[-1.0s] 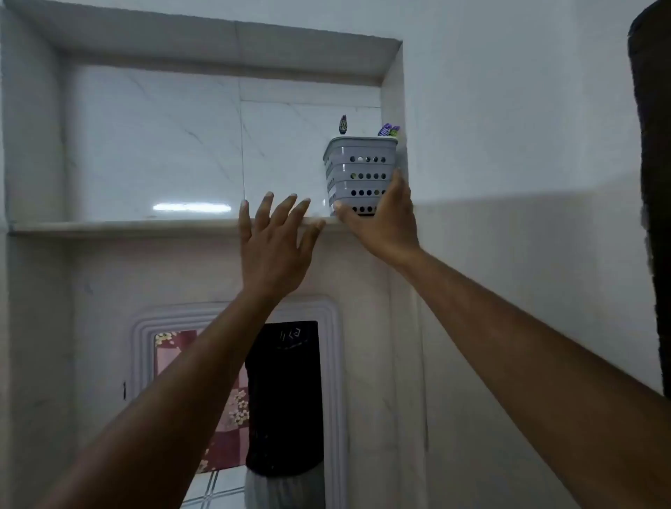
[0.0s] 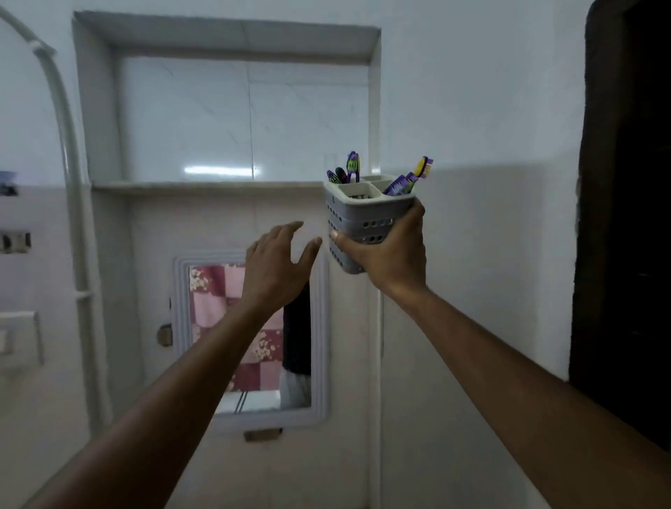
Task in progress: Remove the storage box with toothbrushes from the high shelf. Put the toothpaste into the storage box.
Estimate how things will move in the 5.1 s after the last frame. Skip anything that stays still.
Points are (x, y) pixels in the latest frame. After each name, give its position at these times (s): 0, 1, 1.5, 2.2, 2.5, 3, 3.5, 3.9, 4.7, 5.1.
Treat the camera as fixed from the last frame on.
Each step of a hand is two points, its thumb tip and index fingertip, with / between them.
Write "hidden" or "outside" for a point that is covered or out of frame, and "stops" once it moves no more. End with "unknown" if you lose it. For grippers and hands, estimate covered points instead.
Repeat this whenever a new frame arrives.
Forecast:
gray perforated toothbrush storage box: (367, 226) outside outside outside outside outside outside outside outside outside
left hand: (318, 241)/(300, 223) outside outside outside outside/(315, 501) outside outside outside (297, 499)/(297, 501) outside
right hand: (331, 234)/(405, 197) outside outside outside outside outside outside outside outside outside

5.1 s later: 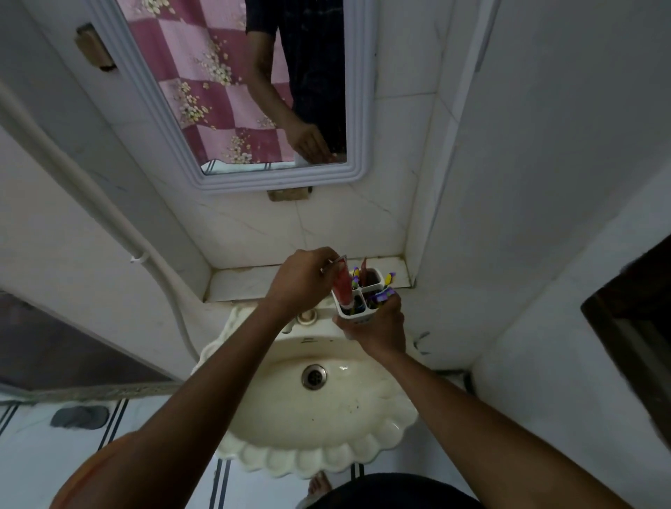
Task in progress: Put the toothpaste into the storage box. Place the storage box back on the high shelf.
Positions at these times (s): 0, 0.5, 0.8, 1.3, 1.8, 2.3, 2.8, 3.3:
gray perforated toothbrush storage box: (362, 297) (360, 294) (358, 296) (361, 285) (394, 161) outside hidden hidden
red and purple toothpaste tube: (364, 274) (362, 268) (359, 271) (366, 248) (401, 75) hidden hidden hidden
red toothpaste tube with white cap: (343, 284) (350, 299) (348, 302) (355, 275) (394, 113) hidden hidden hidden
left hand: (339, 262)/(339, 263) (337, 290)/(335, 291) (335, 283)/(334, 289) (313, 257)/(302, 240) (307, 148)/(288, 128) outside unknown
right hand: (334, 319)/(386, 294) (329, 312)/(379, 294) (328, 318)/(380, 290) (335, 290)/(385, 267) (360, 141)/(437, 114) unknown

